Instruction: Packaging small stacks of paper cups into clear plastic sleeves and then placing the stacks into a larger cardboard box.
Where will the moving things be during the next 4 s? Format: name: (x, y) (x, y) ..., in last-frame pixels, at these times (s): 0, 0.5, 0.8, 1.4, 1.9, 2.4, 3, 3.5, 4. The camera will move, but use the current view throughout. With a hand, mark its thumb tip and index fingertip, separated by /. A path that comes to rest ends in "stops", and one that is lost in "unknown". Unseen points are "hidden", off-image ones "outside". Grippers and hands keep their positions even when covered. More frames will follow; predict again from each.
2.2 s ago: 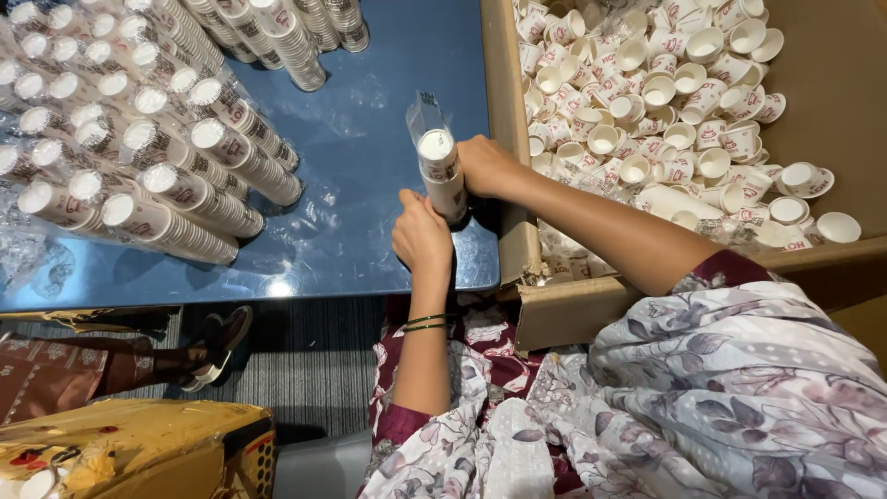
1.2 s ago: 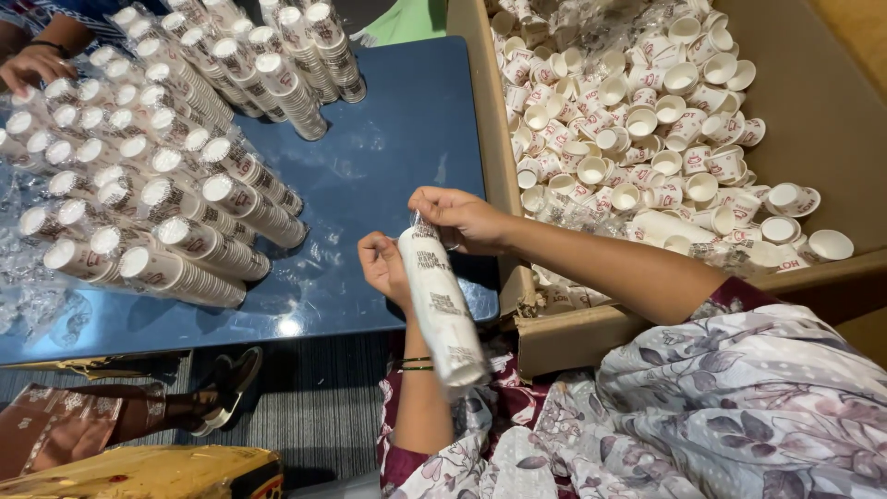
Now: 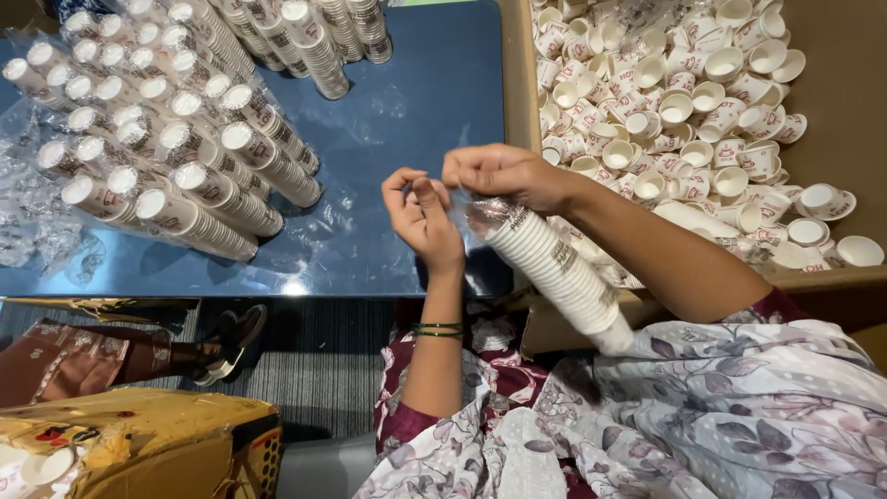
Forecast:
stack of paper cups in clear sleeve: (552, 270) (534, 216) (539, 214) (517, 195) (561, 159) (607, 150) (572, 147) (621, 140) (652, 133)
left hand: (421, 183)/(421, 175) (544, 190)/(523, 176) (548, 185)/(516, 172) (511, 167)/(479, 161) (605, 182)/(530, 153) (633, 203)/(562, 158) (619, 156)/(544, 129) (647, 190)/(606, 166) (658, 209)/(613, 178)
right hand: (464, 175)/(464, 196) (499, 66)/(488, 82) (487, 81)/(482, 97) (629, 169)/(590, 177) (654, 155)/(574, 148) (633, 164)/(600, 155) (671, 160)/(588, 151) (687, 167)/(590, 157) (691, 161)/(616, 151)

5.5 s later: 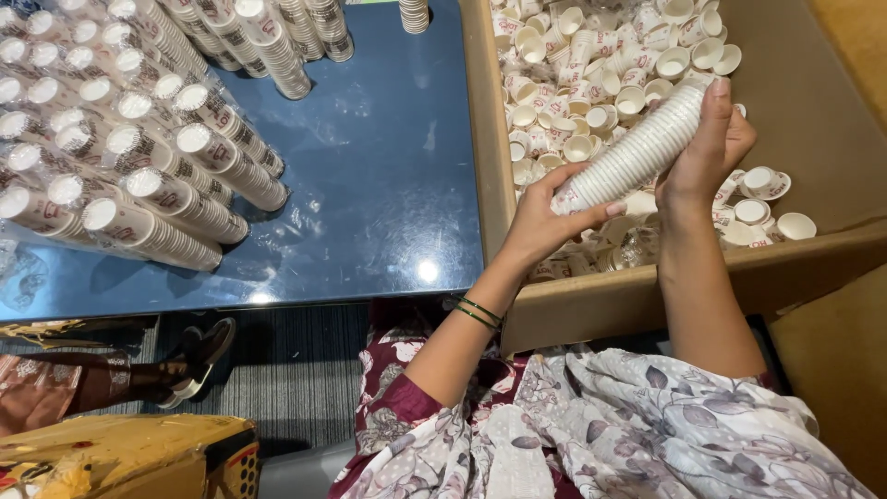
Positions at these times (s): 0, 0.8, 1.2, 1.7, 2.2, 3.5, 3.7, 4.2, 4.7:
stack of paper cups in clear sleeve: (635, 150) (480, 154) (328, 150) (268, 112) stops
stack of white printed paper cups: hidden hidden hidden hidden hidden (530, 146) (535, 152) (545, 155) (560, 158)
left hand: (617, 212)/(598, 172) (544, 164)/(536, 147) (378, 138)/(338, 139) (315, 142)/(271, 154) (416, 190)/(375, 167) (541, 154)/(516, 136) (546, 160)/(515, 138) (546, 164)/(534, 143) (560, 170)/(541, 145)
right hand: (726, 83)/(680, 104) (572, 123)/(539, 127) (556, 139)/(541, 143) (548, 153)/(539, 155) (550, 135)/(551, 131) (553, 165)/(561, 156) (565, 133)/(557, 130) (589, 156)/(596, 147) (587, 165)/(569, 141)

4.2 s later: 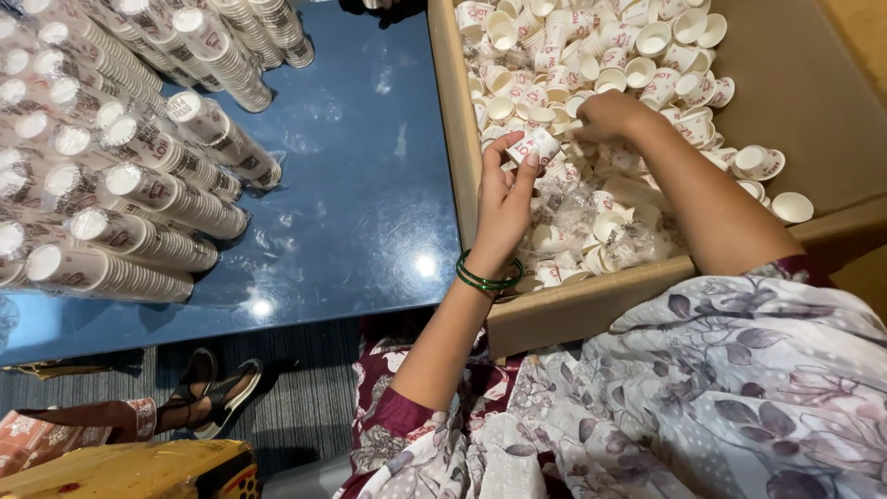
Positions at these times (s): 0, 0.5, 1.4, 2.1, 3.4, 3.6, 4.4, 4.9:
stack of white printed paper cups: (534, 147) (550, 149) (555, 156) (556, 157) (531, 146) (539, 151) (549, 152) (557, 159)
white printed paper cup: hidden hidden hidden (606, 98) (539, 128) hidden hidden hidden
left hand: (535, 157)/(522, 135) (549, 162)/(529, 137) (557, 171)/(543, 145) (556, 170)/(542, 146) (521, 154)/(506, 133) (537, 157)/(529, 136) (556, 162)/(538, 141) (571, 168)/(547, 156)
right hand: (583, 141)/(590, 130) (577, 154)/(558, 130) (594, 113)/(584, 98) (620, 106)/(616, 92) (553, 172)/(520, 135) (574, 128)/(554, 94) (591, 136)/(575, 114) (605, 125)/(595, 106)

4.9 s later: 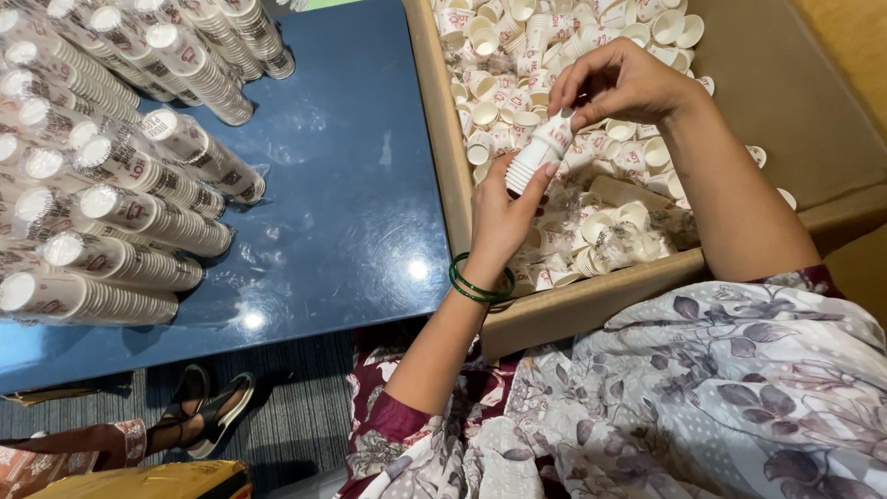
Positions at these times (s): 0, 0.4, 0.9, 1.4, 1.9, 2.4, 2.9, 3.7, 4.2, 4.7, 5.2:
stack of white printed paper cups: (535, 159) (540, 161) (540, 167) (524, 150) (529, 154) (529, 160) (509, 145) (513, 143) (517, 147) (521, 149) (511, 138)
white printed paper cup: hidden hidden (572, 111) (513, 82) (563, 62) (561, 102) (513, 120) hidden hidden hidden hidden
few nested paper cups: hidden hidden hidden hidden hidden hidden hidden hidden (556, 104) (556, 91) (513, 112)
left hand: (549, 169)/(526, 157) (551, 169)/(534, 159) (557, 177)/(529, 163) (537, 161)/(519, 149) (546, 167)/(524, 140) (547, 173)/(522, 133) (522, 155)/(504, 127) (526, 152)/(512, 125) (531, 158)/(512, 130) (536, 160)/(512, 131) (524, 153)/(496, 108)
right hand: (580, 124)/(570, 106) (653, 116)/(649, 105) (582, 114)/(608, 107) (564, 119)/(561, 106) (559, 106)/(565, 36) (576, 73)/(533, 100) (534, 159)/(533, 159) (553, 172)/(542, 161) (554, 122)/(555, 109) (572, 107)/(542, 74) (523, 115)/(523, 127)

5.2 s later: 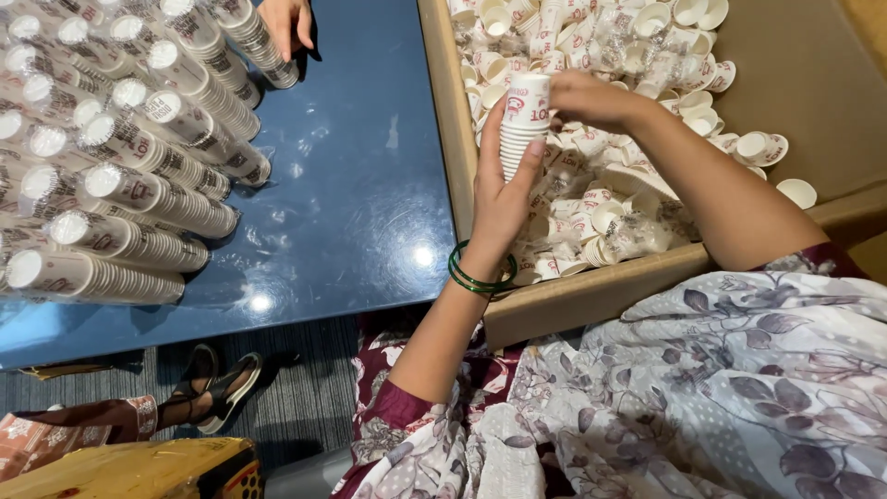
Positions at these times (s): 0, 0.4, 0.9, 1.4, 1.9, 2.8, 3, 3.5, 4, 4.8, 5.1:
few nested paper cups: hidden hidden hidden hidden hidden hidden hidden hidden (594, 29) (535, 81) hidden
right hand: (535, 104)/(535, 117) (524, 175)/(511, 166) (532, 68)/(529, 42) (570, 25)/(546, 32) (540, 198)/(529, 185) (571, 188)/(561, 159) (554, 235)/(549, 229) (538, 204)/(530, 198) (588, 42)/(588, 9) (561, 41)/(534, 57) (513, 194)/(502, 190)

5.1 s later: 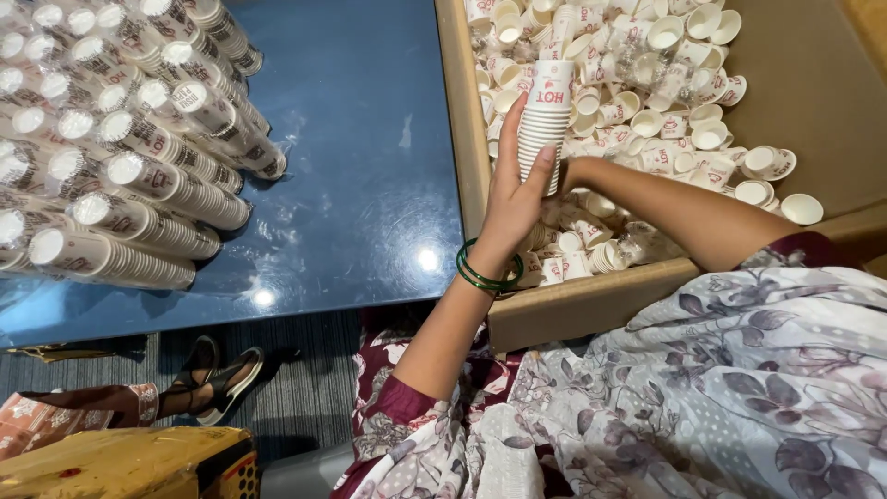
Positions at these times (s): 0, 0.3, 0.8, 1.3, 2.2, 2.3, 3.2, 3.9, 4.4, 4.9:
stack of white printed paper cups: (543, 128) (551, 126) (553, 129) (573, 121) (564, 126) (568, 125) (566, 120) (498, 85) (414, 161) (416, 169)
empty clear plastic sleeve: hidden hidden hidden hidden hidden hidden hidden hidden (601, 93) (571, 90)
left hand: (550, 144)/(524, 95) (556, 146)/(530, 94) (557, 150)/(533, 97) (575, 166)/(553, 107) (567, 164)/(542, 90) (569, 163)/(543, 92) (570, 166)/(537, 99) (525, 149)/(476, 93) (441, 193)/(399, 166) (446, 190)/(397, 173)
right hand: (525, 198)/(515, 194) (517, 199)/(505, 194) (589, 106)/(577, 83) (599, 89)/(568, 52) (564, 164)/(559, 162) (551, 160)/(554, 158) (613, 80)/(585, 34) (640, 39)/(631, 14) (613, 73)/(604, 57) (573, 61)/(576, 57)

